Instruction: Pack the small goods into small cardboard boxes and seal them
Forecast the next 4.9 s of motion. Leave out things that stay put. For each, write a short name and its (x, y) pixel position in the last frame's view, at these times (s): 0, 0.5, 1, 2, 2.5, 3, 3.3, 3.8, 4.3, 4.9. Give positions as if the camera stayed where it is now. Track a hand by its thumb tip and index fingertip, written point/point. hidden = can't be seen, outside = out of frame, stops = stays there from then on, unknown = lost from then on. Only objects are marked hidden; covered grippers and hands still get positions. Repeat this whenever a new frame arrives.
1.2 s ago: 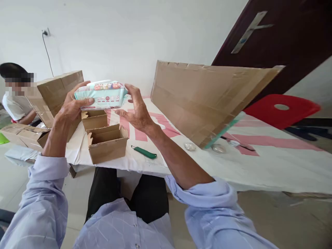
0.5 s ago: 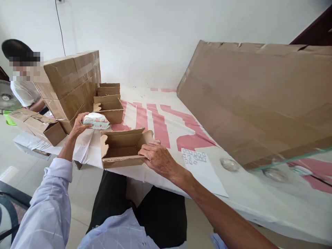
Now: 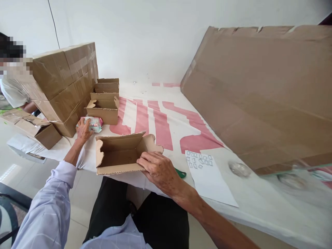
pack of wet wipes: (91, 124) (94, 119) (95, 115) (90, 113) stops
small open cardboard box: (124, 154) (127, 159) (128, 161) (125, 140) (110, 121) (112, 115) stops
left hand: (92, 131)/(91, 120) (94, 125)/(94, 115) (96, 121)/(95, 112) (89, 149)/(88, 148) (105, 136)/(100, 138) unknown
right hand: (144, 164)/(139, 167) (146, 163)/(141, 171) (145, 164)/(140, 171) (139, 150)/(132, 154) (118, 140)/(114, 134) (165, 164)/(164, 158) (164, 165)/(163, 161) (165, 167)/(164, 163) stops

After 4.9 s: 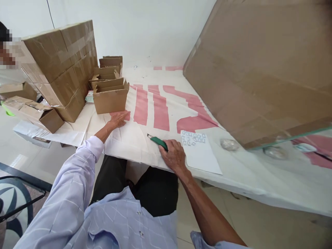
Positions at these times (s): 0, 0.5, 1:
left hand: (123, 121)/(127, 112) (119, 118)/(119, 109) (128, 113)/(126, 104)

